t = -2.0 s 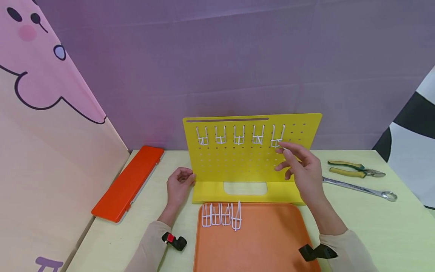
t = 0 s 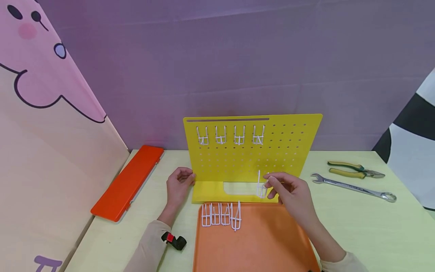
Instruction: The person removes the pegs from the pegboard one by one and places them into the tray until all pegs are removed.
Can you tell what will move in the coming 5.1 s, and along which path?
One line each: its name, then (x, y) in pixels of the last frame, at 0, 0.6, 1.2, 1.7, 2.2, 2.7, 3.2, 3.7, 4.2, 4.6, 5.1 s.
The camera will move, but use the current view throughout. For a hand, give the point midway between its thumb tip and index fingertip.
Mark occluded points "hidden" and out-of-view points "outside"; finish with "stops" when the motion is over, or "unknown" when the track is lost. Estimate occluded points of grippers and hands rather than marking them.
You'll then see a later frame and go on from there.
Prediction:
white wire peg hook: (262, 187) (255, 201) (250, 213) (248, 216) (246, 219) stops
right hand: (273, 177) (264, 190) (257, 201) (254, 203) (252, 205) (252, 207) (252, 207) (257, 200) (263, 181) (266, 169) (271, 148)

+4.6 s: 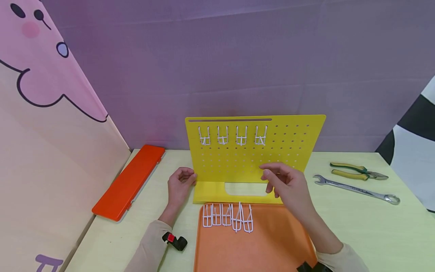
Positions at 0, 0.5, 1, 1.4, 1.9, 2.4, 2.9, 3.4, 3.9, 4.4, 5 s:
white wire peg hook: (260, 137) (260, 137) (261, 137) (261, 137) (261, 137) (260, 156) (261, 181) (260, 197) (261, 211) (260, 218) (259, 218)
right hand: (268, 170) (273, 149) (268, 143) (268, 144) (269, 144) (271, 155) (270, 174) (269, 188) (268, 198) (265, 205) (264, 206)

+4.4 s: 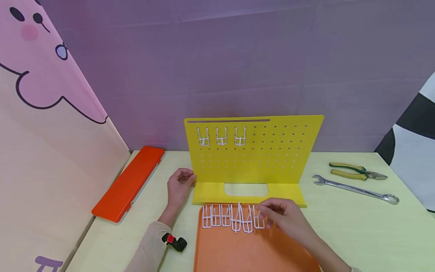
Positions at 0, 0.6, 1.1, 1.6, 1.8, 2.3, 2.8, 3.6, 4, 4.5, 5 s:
right hand: (264, 205) (263, 206) (262, 207) (262, 206) (263, 204) (263, 195) (261, 183) (253, 157) (248, 147) stops

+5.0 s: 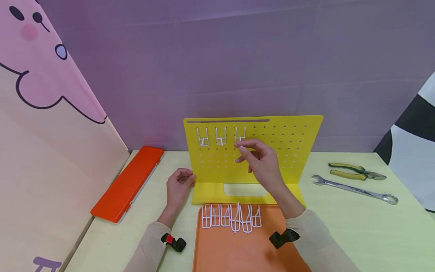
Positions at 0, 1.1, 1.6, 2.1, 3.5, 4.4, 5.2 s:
white wire peg hook: (240, 137) (250, 150) (255, 164) (262, 178) (268, 215) stops
right hand: (245, 147) (258, 160) (264, 172) (270, 184) (274, 204) (271, 207) (271, 198)

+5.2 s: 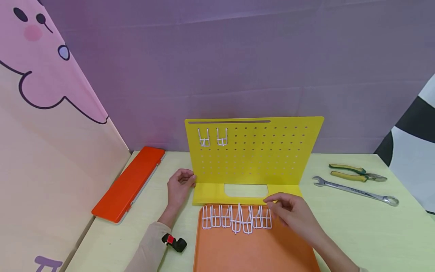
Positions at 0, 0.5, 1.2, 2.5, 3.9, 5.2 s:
white wire peg hook: (222, 138) (222, 138) (222, 138) (222, 137) (247, 140) (276, 177)
right hand: (272, 199) (262, 186) (245, 164) (228, 146) (252, 147) (282, 182)

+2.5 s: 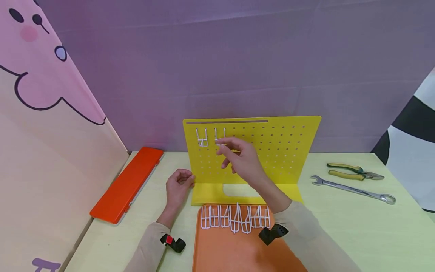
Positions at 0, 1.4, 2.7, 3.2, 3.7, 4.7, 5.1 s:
white wire peg hook: (220, 137) (245, 139) (275, 177) (281, 190) (281, 198) (276, 218) (275, 218)
right hand: (227, 146) (250, 146) (280, 181) (285, 192) (287, 197) (282, 208) (280, 207)

